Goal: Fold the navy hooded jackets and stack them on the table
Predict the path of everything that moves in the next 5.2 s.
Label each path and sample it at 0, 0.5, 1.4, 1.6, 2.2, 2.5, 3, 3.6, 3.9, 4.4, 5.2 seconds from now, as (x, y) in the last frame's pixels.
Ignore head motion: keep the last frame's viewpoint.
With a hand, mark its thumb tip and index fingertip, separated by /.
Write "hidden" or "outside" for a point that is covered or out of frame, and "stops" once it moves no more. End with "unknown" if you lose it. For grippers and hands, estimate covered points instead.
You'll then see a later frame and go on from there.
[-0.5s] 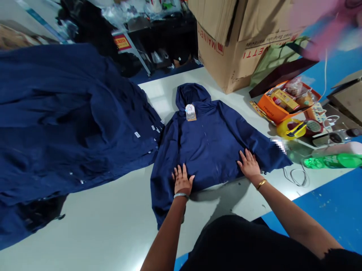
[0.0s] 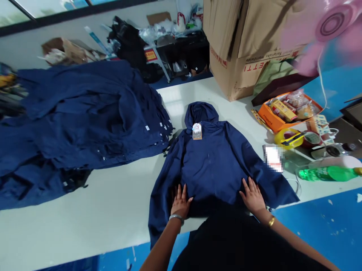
navy hooded jacket: (210, 166) (213, 168) (213, 175) (212, 174) (209, 175) (209, 178) (212, 174) (209, 175) (208, 174) (207, 172) (206, 171)
left hand: (190, 197)/(184, 185) (200, 201)/(195, 190) (166, 206)/(158, 203) (152, 207)/(155, 209) (202, 183)/(209, 191) (182, 167)/(189, 160) unknown
right hand: (241, 191)/(243, 179) (233, 188)/(230, 178) (238, 193)/(234, 183) (238, 192)/(234, 182) (220, 181)/(210, 188) (222, 187)/(224, 192) (226, 202)/(224, 193) (239, 172)/(241, 169) (239, 169)/(237, 166) (222, 148)/(222, 142) (214, 159)/(214, 151)

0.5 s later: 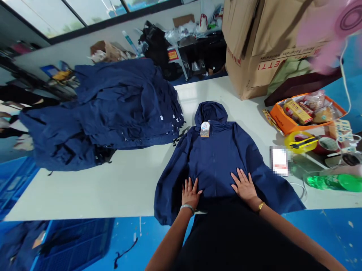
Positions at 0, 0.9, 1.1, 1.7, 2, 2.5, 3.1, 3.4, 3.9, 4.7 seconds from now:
navy hooded jacket: (216, 162) (215, 167) (214, 167) (211, 165) (210, 168) (214, 166) (211, 167) (211, 166) (210, 164) (209, 164)
left hand: (200, 190)/(197, 179) (170, 188)/(163, 185) (159, 186)/(161, 189) (201, 170)/(208, 179) (187, 155)/(194, 150) unknown
right hand: (233, 183)/(231, 173) (237, 188)/(235, 178) (237, 187)/(235, 178) (220, 173)/(210, 179) (221, 178)/(223, 184) (224, 193)/(224, 185) (241, 169)/(244, 166) (241, 165)/(240, 162) (226, 144)/(228, 138) (218, 153)/(219, 146)

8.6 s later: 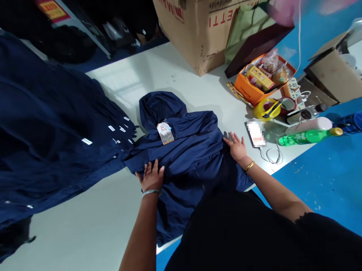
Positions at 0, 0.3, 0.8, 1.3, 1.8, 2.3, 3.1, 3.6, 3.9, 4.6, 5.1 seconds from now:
left hand: (162, 167)/(156, 161) (158, 170)/(153, 171) (148, 169)/(147, 172) (157, 171)/(149, 167) (160, 159)/(156, 150) (158, 144)/(160, 138) (168, 143)/(169, 138) (167, 143)/(168, 139) (164, 142)/(166, 139) (150, 139)/(137, 133) (159, 159)/(141, 150)
right hand: (232, 146)/(224, 138) (219, 141)/(213, 134) (205, 127)/(204, 127) (204, 129)/(204, 127) (194, 133)/(188, 127) (171, 124)/(166, 117) (182, 136)/(176, 139) (182, 136)/(176, 139) (182, 137)/(176, 139) (183, 117)/(180, 114) (203, 130)/(209, 112)

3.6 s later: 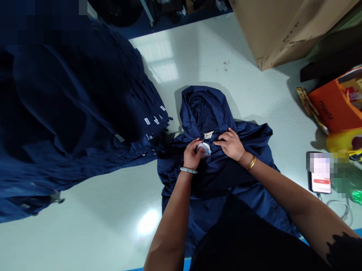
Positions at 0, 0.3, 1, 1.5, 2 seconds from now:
navy hooded jacket: (219, 177) (219, 176) (222, 175) (220, 179) (224, 191)
left hand: (201, 147)/(202, 142) (198, 144)/(200, 141) (185, 139)/(173, 127) (188, 162)/(171, 145) (182, 175)/(178, 169)
right hand: (221, 143)/(213, 144) (220, 145)/(212, 144) (234, 124)/(230, 119) (246, 142)/(262, 122) (254, 167)/(251, 159)

